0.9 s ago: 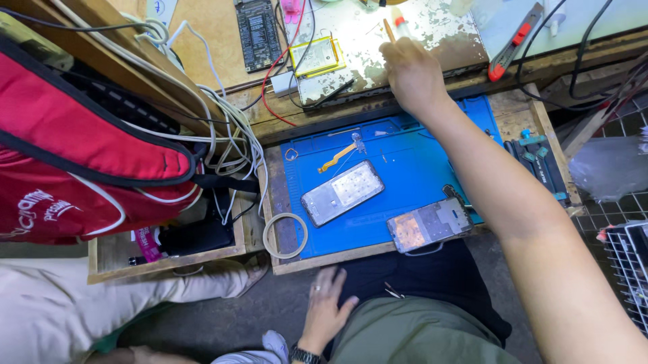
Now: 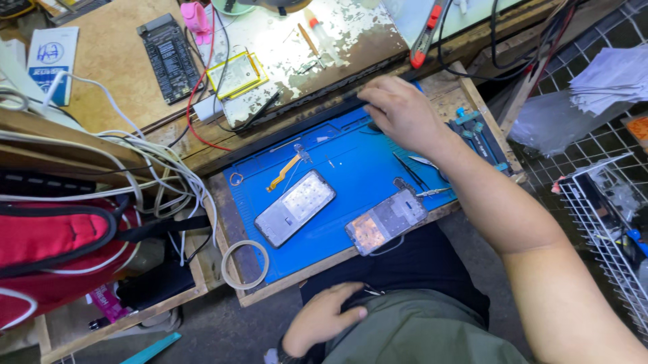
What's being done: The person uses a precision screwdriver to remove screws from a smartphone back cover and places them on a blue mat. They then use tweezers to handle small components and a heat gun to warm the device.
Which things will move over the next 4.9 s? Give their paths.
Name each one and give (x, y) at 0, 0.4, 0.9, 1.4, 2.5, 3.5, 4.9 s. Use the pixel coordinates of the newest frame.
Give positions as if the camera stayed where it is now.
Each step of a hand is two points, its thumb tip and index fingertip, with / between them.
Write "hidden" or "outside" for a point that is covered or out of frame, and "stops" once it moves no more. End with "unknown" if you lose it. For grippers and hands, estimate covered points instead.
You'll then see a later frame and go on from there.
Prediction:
opened smartphone with copper patch: (386, 221) (386, 221) (386, 221) (386, 221) (386, 221) (399, 230) (380, 255)
left hand: (361, 311)/(358, 281) (354, 255)/(349, 234) (315, 175)/(311, 165) (318, 163)/(313, 157) (310, 168)/(301, 156) (396, 260)/(384, 219) (384, 277)/(371, 227)
right hand: (367, 111)/(363, 96) (343, 98)/(338, 89) (300, 54)/(301, 56) (258, 9)/(255, 3) (413, 145)/(412, 132) (451, 216)/(448, 202) (395, 241)/(395, 237)

